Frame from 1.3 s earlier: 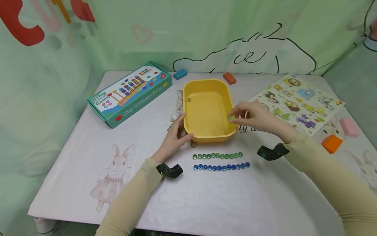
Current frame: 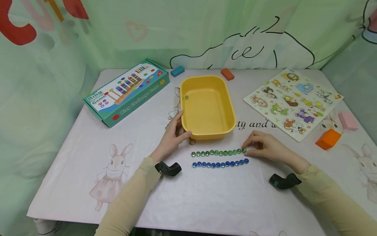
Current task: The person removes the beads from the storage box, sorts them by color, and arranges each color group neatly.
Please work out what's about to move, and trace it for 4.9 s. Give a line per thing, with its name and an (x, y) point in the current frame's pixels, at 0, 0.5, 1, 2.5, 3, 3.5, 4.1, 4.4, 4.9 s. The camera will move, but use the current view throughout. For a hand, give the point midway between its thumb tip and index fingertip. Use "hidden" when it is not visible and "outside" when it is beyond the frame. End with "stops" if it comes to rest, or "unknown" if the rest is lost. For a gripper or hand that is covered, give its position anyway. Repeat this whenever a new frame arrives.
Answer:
green glass bead: (187, 97) (187, 97) (187, 97) (187, 97) (194, 100) (201, 104) (217, 114) (230, 120) (251, 141)
right hand: (252, 151) (251, 150) (244, 124) (196, 99) (195, 105) (207, 105) (225, 114) (238, 120) (259, 143)

